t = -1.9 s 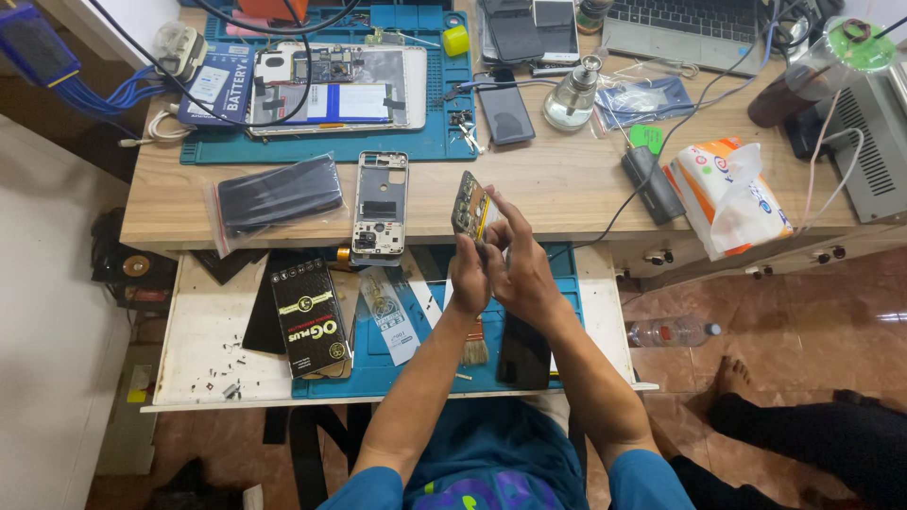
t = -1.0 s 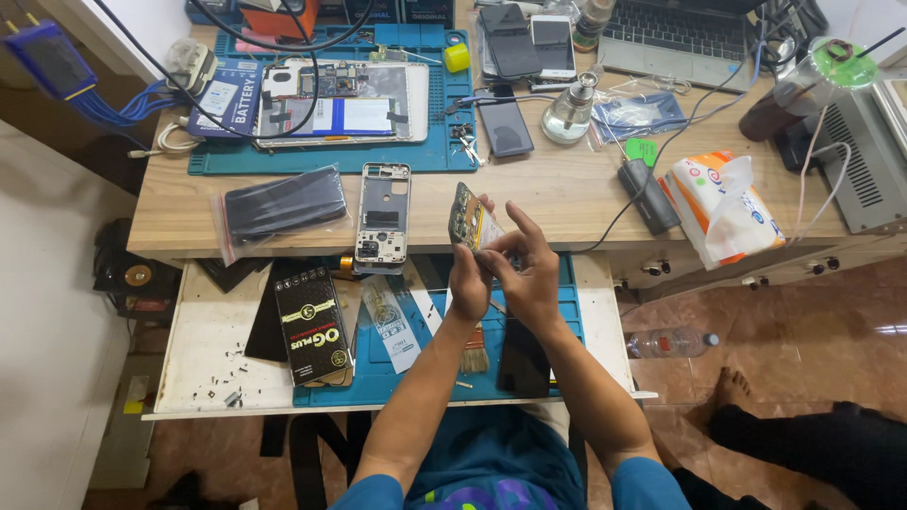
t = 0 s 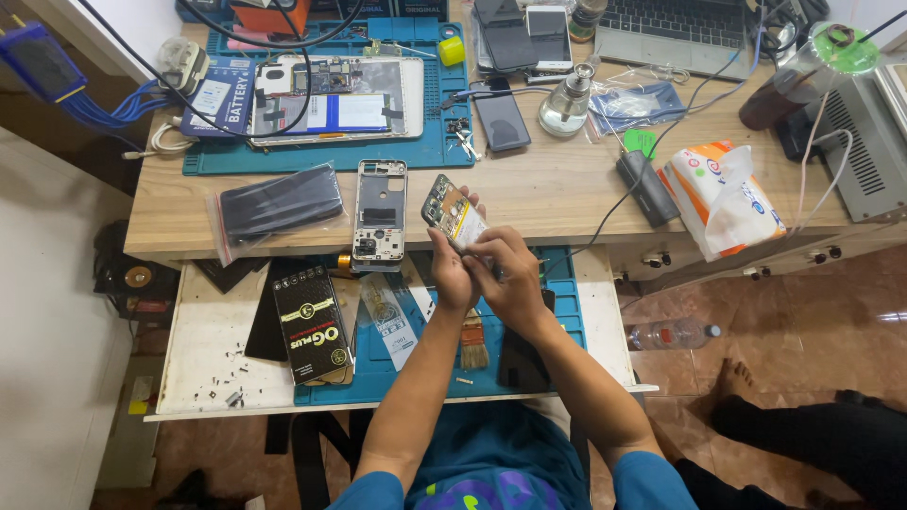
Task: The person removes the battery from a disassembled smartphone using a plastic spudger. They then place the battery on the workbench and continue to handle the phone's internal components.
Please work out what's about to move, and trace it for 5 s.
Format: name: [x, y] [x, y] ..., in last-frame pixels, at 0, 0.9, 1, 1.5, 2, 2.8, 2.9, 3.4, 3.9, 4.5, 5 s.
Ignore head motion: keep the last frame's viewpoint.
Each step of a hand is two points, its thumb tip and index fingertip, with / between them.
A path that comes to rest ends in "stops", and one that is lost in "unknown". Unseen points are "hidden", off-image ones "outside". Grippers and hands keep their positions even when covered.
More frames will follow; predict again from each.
opened smartphone with white and yellow battery: [459, 221] [464, 223] [465, 224] [430, 222] [415, 223] [417, 224] [417, 225] [414, 224] [415, 224] [420, 227] [408, 224]
small black phone speaker module: hidden hidden hidden [475, 247] [462, 248] [466, 254] [465, 254] [462, 251] [458, 251] [463, 254] [449, 252]
left hand: [434, 241]/[455, 203] [443, 245]/[454, 204] [445, 246]/[454, 205] [380, 236]/[398, 197] [363, 233]/[385, 196] [365, 235]/[387, 198] [364, 234]/[386, 198] [361, 234]/[383, 197] [361, 235]/[384, 197] [366, 235]/[391, 198] [355, 231]/[380, 198]
right hand: [467, 262]/[470, 255] [475, 258]/[474, 259] [476, 258]/[477, 259] [487, 265]/[493, 249] [474, 260]/[474, 249] [478, 260]/[475, 252] [477, 261]/[473, 251] [479, 259]/[478, 248] [470, 261]/[470, 252] [474, 264]/[475, 256] [478, 265]/[474, 253]

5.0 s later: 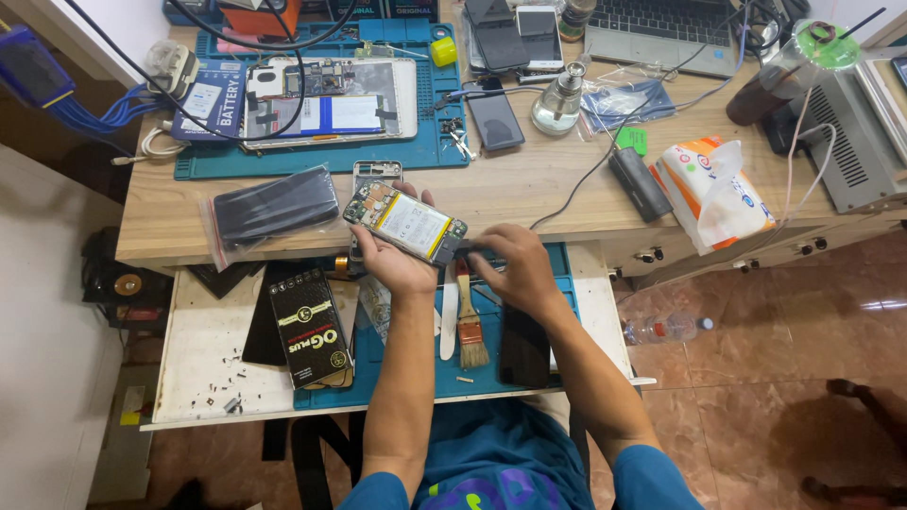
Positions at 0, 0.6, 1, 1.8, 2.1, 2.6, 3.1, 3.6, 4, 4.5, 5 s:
opened smartphone with white and yellow battery: [405, 222] [422, 222] [423, 225] [425, 222] [426, 222] [429, 219] [448, 199] [449, 200] [436, 206] [406, 210] [409, 211]
small black phone speaker module: [446, 249] [472, 237] [487, 229] hidden hidden hidden hidden hidden hidden [486, 225] [481, 229]
left hand: [353, 231]/[376, 197] [372, 225]/[400, 194] [370, 228]/[399, 196] [372, 224]/[401, 189] [373, 223]/[402, 189] [387, 215]/[414, 188] [498, 252]/[465, 207] [500, 249]/[466, 205] [435, 221]/[443, 192] [396, 221]/[405, 194] [396, 221]/[409, 196]
right hand: [476, 262]/[472, 250] [476, 260]/[461, 258] [496, 238]/[490, 224] [466, 258]/[469, 268] [467, 255]/[470, 265] [472, 247]/[472, 259] [491, 236]/[489, 251] [495, 232]/[488, 248] [482, 242]/[475, 259] [493, 247]/[489, 235] [487, 246]/[488, 225]

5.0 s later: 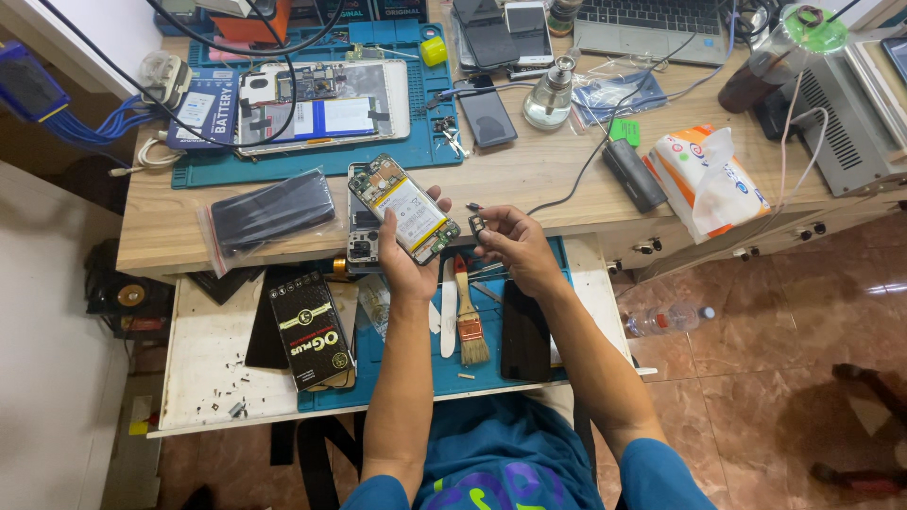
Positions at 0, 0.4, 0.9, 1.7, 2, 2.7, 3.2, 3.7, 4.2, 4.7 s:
opened smartphone with white and yellow battery: [404, 210] [406, 211] [347, 208] [377, 209] [446, 208] [442, 193] [442, 194] [441, 197] [449, 202] [448, 207]
small black phone speaker module: [476, 225] [475, 226] [457, 226] hidden hidden hidden hidden hidden hidden hidden
left hand: [391, 221]/[403, 196] [393, 219]/[404, 197] [336, 225]/[339, 191] [349, 217]/[381, 189] [427, 207]/[444, 189] [467, 250]/[433, 201] [470, 256]/[434, 201] [454, 238]/[432, 202] [455, 236]/[444, 212] [448, 229]/[444, 216]
right hand: [482, 242]/[483, 221] [482, 241]/[478, 219] [463, 240]/[461, 226] [463, 230]/[450, 222] [487, 241]/[480, 227] [472, 249]/[471, 204] [481, 243]/[472, 207] [479, 247]/[470, 208] [481, 231]/[475, 216] [477, 231]/[475, 217]

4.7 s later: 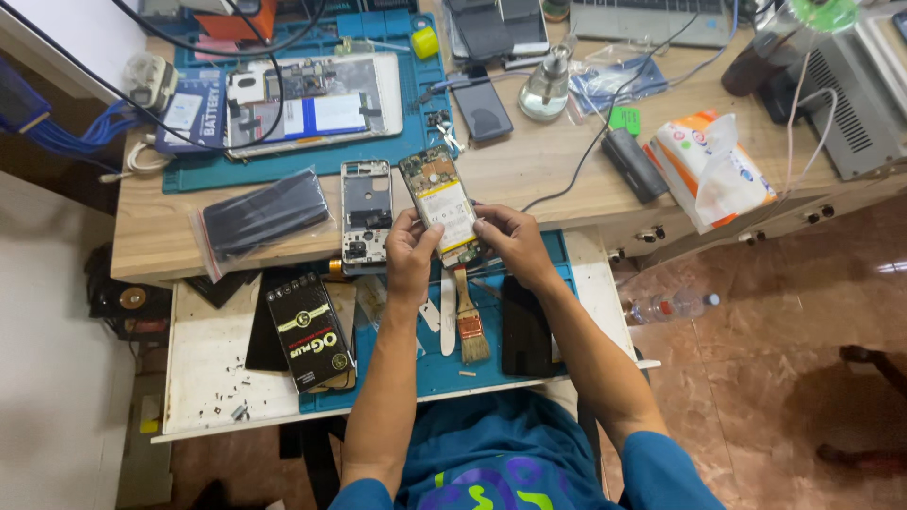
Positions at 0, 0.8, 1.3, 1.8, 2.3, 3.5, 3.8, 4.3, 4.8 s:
left hand: [443, 229]/[439, 217] [446, 228]/[443, 215] [441, 247]/[443, 224] [441, 249]/[441, 224] [447, 245]/[443, 220] [449, 230]/[452, 228] [451, 235]/[445, 228] [463, 244]/[452, 226] [465, 242]/[461, 230]
right hand: [473, 231]/[471, 216] [472, 235]/[468, 218] [476, 239]/[470, 219] [478, 241]/[472, 219] [480, 242]/[474, 219] [502, 215]/[499, 190] [458, 247]/[459, 233] [463, 241]/[457, 235] [466, 243]/[467, 244]

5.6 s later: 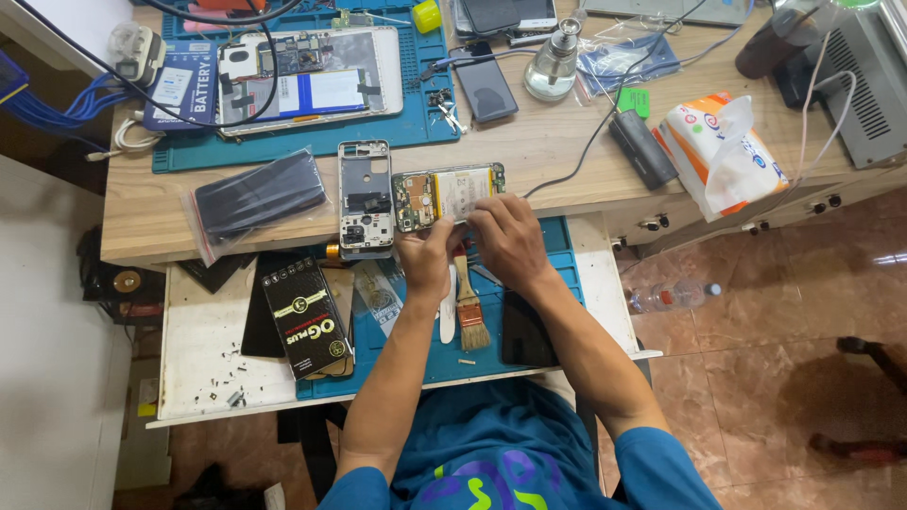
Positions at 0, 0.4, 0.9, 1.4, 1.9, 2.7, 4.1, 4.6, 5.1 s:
opened smartphone with white and yellow battery: [449, 195] [442, 193] [443, 191] [455, 186] [455, 189] [451, 202] [465, 210] [480, 229] [476, 239]
left hand: [464, 220]/[447, 203] [451, 220]/[443, 210] [464, 220]/[449, 208] [464, 219]/[448, 200] [461, 225]/[440, 200] [466, 236]/[450, 188] [488, 251]/[471, 194] [497, 268]/[481, 203] [497, 279]/[488, 210]
right hand: [473, 221]/[470, 227] [471, 224]/[471, 217] [478, 219]/[477, 227] [474, 226]/[483, 230] [468, 238]/[477, 222] [474, 238]/[473, 243] [485, 239]/[484, 246] [489, 248]/[488, 245] [485, 252]/[492, 261]

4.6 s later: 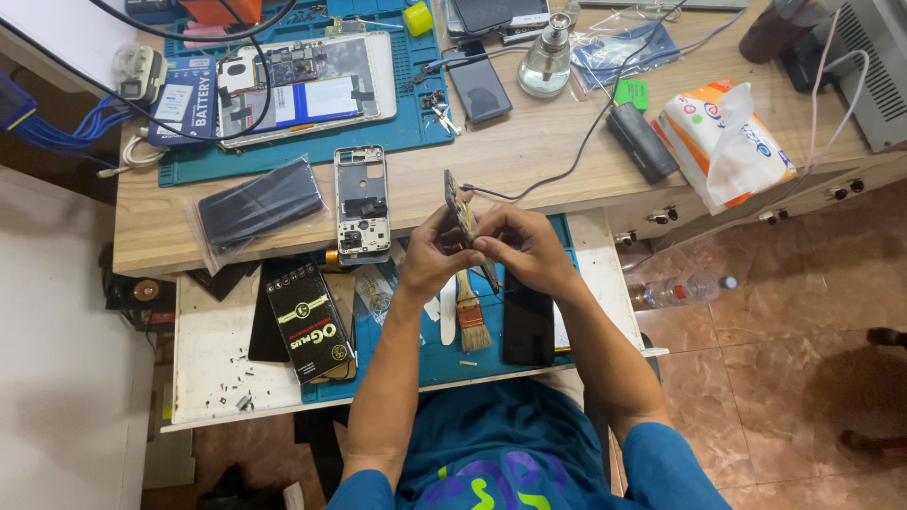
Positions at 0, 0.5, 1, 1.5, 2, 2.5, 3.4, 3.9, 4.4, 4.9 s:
opened smartphone with white and yellow battery: [469, 229] [465, 239] [467, 240] [468, 237] [470, 231] [469, 229] [460, 232] [451, 231] stops
left hand: [489, 267]/[472, 203] [487, 279]/[478, 210] [486, 277]/[481, 215] [488, 269]/[479, 211] [491, 268]/[479, 212] [492, 267]/[476, 211] [482, 269]/[456, 197] [474, 267]/[444, 194] [468, 265]/[450, 190] [473, 278]/[455, 193]
right hand: [477, 248]/[477, 245] [475, 252]/[482, 261] [479, 250]/[487, 259] [482, 246]/[489, 259] [487, 243]/[493, 256] [489, 243]/[494, 255] [473, 250]/[476, 246] [471, 255]/[464, 249] [466, 268]/[484, 279] [467, 278]/[483, 290]

